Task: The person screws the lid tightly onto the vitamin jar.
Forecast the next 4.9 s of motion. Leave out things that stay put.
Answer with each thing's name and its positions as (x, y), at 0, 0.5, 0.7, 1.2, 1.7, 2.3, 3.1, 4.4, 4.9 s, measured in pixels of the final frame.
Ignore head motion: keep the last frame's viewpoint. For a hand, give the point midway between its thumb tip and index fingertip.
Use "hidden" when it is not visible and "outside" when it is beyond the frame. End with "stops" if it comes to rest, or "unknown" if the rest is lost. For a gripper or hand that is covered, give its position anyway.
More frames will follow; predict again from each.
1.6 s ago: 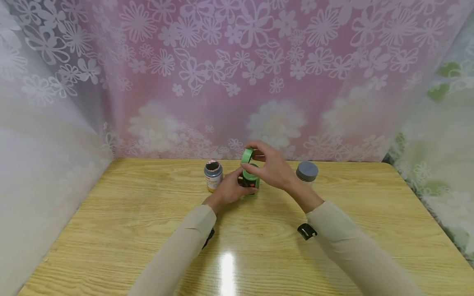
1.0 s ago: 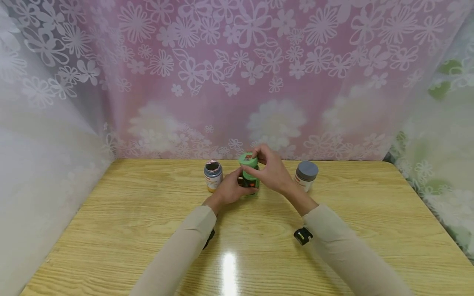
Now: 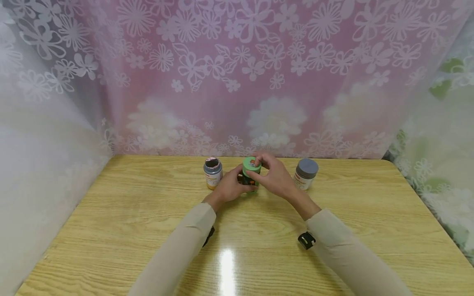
right hand: (257, 170) (258, 170) (252, 164) (249, 172) (249, 169) (244, 164) (250, 168) (250, 167) (246, 162)

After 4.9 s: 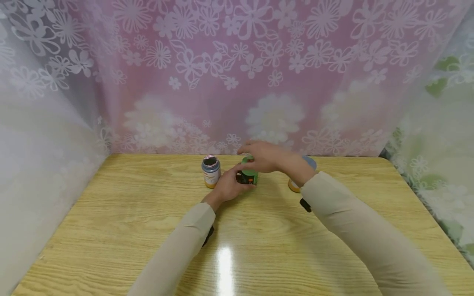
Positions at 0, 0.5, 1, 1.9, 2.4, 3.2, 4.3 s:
right hand: (244, 160) (248, 167) (251, 167) (249, 169) (250, 166) (248, 171) (249, 171)

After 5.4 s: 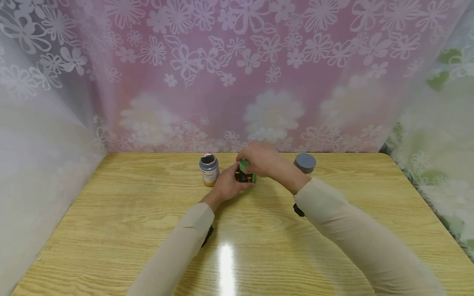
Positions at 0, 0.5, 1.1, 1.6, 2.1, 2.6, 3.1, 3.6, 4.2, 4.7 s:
left hand: (256, 174) (256, 174) (255, 174) (248, 177) (232, 191) (213, 203) (199, 208) (190, 205) (190, 180) (207, 166)
right hand: (245, 167) (245, 169) (244, 168) (245, 163) (246, 176) (236, 196) (223, 212) (215, 213) unknown

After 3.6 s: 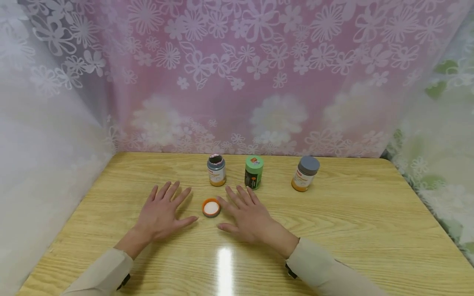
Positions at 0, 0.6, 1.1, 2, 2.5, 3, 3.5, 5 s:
grey vitamin jar lid with orange interior: (211, 208) (211, 208) (211, 208) (211, 208) (211, 208) (207, 203) hidden (218, 170)
left hand: (198, 202) (199, 179) (214, 165) (223, 165) stops

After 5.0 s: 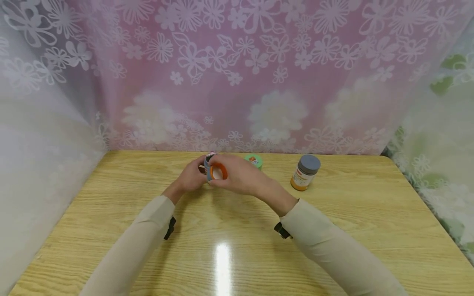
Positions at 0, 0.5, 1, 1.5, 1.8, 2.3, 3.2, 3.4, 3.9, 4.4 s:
grey vitamin jar lid with orange interior: (215, 170) (219, 157) (221, 152) (220, 151) (218, 151) (215, 151) (212, 156) stops
right hand: (214, 175) (217, 156) (220, 151) (221, 152) (222, 157) (214, 151) (212, 158) (212, 158) (212, 158) (209, 151)

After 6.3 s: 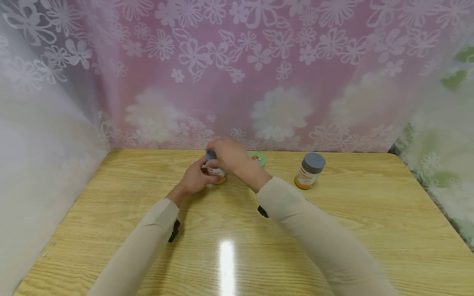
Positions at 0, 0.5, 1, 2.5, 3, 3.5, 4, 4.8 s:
right hand: (212, 159) (211, 152) (212, 160) (213, 162) (207, 151) (214, 161) (211, 147) (214, 154)

